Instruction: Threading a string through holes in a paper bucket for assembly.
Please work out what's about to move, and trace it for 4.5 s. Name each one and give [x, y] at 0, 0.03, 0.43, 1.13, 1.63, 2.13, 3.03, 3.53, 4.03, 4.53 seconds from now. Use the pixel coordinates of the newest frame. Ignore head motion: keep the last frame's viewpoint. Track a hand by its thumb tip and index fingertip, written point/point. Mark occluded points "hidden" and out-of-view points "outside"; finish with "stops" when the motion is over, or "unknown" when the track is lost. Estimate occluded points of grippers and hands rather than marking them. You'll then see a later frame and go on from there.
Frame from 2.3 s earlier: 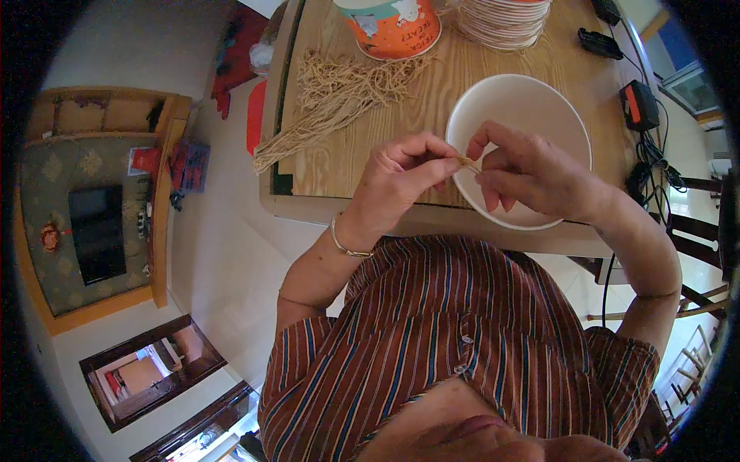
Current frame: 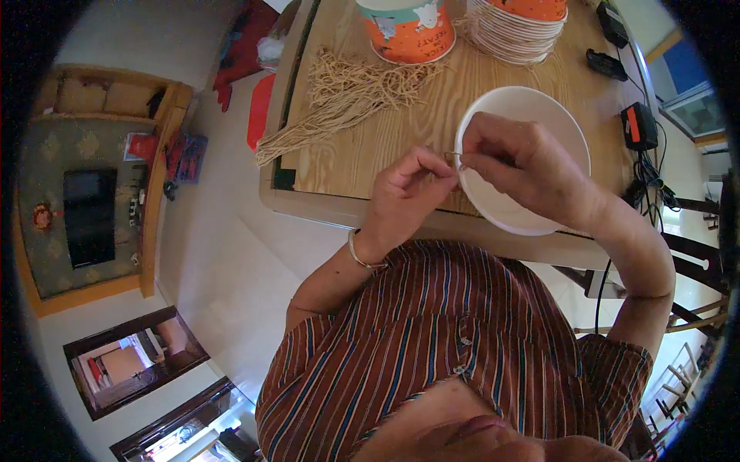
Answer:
paper bucket with white inside: [523, 159] [523, 160] [521, 161] [525, 161] [525, 161] [523, 163] [523, 169] [542, 199] stops
piece of tan string: [456, 156] [456, 156] [455, 169] [455, 160] [457, 164] [470, 163] [514, 135] [534, 206] [534, 203] [525, 134]
left hand: [450, 183]/[449, 173] [450, 184]/[448, 174] [451, 187]/[446, 182] [448, 176]/[445, 157] [456, 176]/[451, 166] [456, 183]/[455, 174] [461, 196]/[457, 190] [429, 190]/[437, 171] [501, 144]/[513, 123] [440, 109]/[451, 94]
right hand: [473, 165]/[471, 158] [472, 164]/[471, 157] [470, 171]/[470, 159] [463, 155]/[470, 153] [463, 157]/[454, 140] [474, 141]/[463, 110] [553, 102]/[555, 98] [515, 139]/[498, 142] [560, 145]/[552, 161] [585, 172]/[568, 175]

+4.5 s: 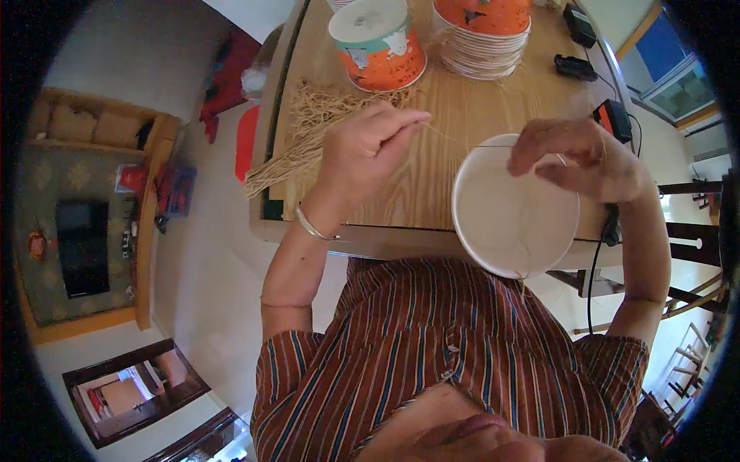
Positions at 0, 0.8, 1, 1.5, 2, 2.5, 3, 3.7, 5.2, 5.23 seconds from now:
paper bucket with white inside: [516, 207] [517, 206] [516, 206] [517, 204] [514, 202] [506, 196] [497, 203] stops
piece of tan string: [491, 147] [482, 156] [483, 159] [491, 201] [490, 204] [529, 210] [468, 175] [461, 172] stops
left hand: [410, 133]/[419, 118] [437, 157]/[450, 139] [441, 152]/[452, 140] [466, 156]/[475, 145] [482, 141]/[488, 123] [449, 175]/[441, 172] [438, 149]/[439, 192] [450, 163]/[446, 177] [445, 177]/[447, 170] [444, 177]/[447, 170]
right hand: [553, 175]/[536, 180] [497, 166]/[489, 165] [498, 169]/[491, 154] [489, 165]/[491, 162] [502, 154]/[504, 160] [490, 158]/[498, 158] [474, 183]/[484, 177] [469, 181]/[475, 176] [467, 185]/[467, 192] [466, 185]/[467, 195]

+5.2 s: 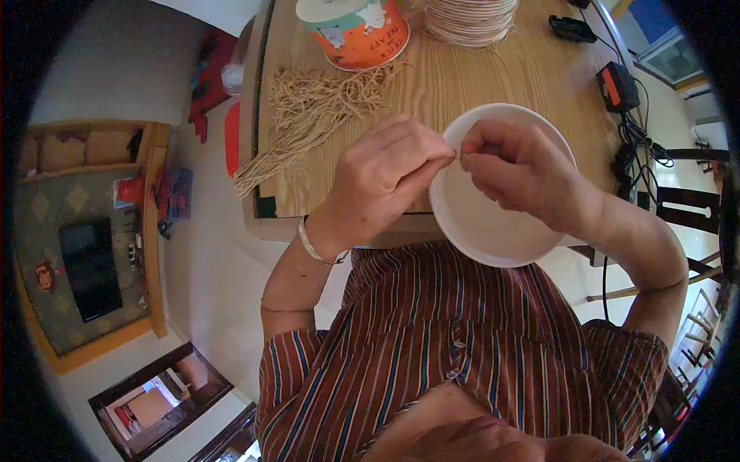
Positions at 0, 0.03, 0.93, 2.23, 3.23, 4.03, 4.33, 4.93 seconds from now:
paper bucket with white inside: [503, 186] [503, 186] [502, 188] [503, 189] [504, 190] [518, 187] [527, 170] [532, 170]
piece of tan string: [458, 156] [458, 156] [453, 170] [445, 167] [440, 156] [467, 150] [471, 152] [482, 169]
right hand: [467, 167]/[468, 173] [467, 167]/[468, 177] [458, 169]/[458, 181] [450, 168]/[451, 181] [459, 181]/[456, 178] [479, 192]/[465, 158] [480, 188]/[479, 171] [471, 151]/[485, 179]

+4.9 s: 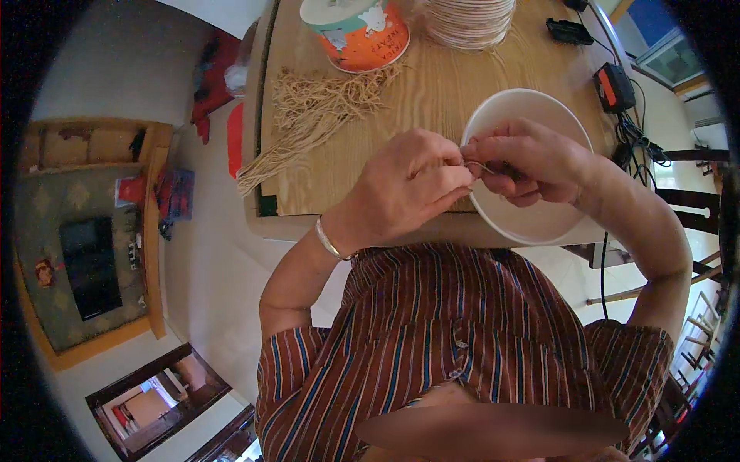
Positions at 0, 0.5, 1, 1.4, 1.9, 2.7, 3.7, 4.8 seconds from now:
piece of tan string: [479, 166] [479, 160] [473, 162] [460, 172] [453, 170] [458, 172] [458, 159] [456, 157]
left hand: [456, 191]/[465, 178] [470, 190]/[467, 174] [463, 185]/[460, 176] [445, 181]/[443, 176] [437, 177]/[432, 197] [443, 185]/[438, 177] [442, 161]/[442, 152] [443, 165]/[443, 157]
right hand: [468, 149]/[482, 175] [471, 137]/[480, 164] [467, 139]/[474, 164] [468, 163]/[472, 182] [466, 174]/[471, 178] [467, 169]/[472, 175] [467, 168]/[468, 164] [464, 162]/[464, 159]

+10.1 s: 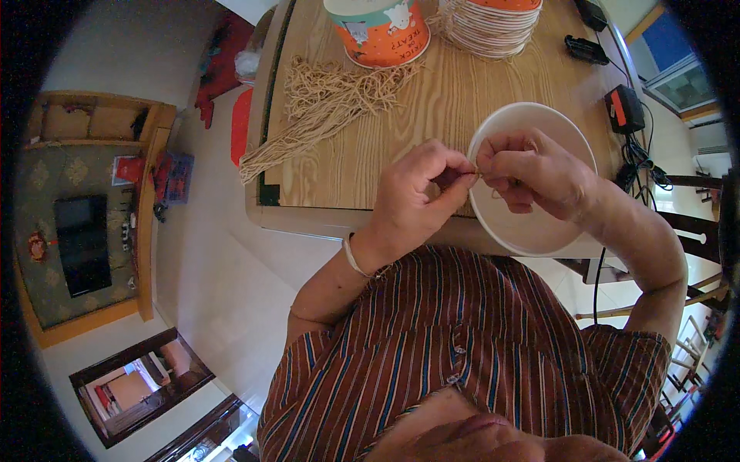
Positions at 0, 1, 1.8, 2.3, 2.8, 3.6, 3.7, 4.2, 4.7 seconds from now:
right hand: [487, 170]/[490, 180] [482, 191]/[480, 182] [489, 170]/[495, 188] [484, 166]/[495, 190] [485, 191]/[483, 187] [485, 179]/[487, 167] [486, 176]/[487, 166] [482, 170]/[489, 182] [487, 160]/[488, 174]

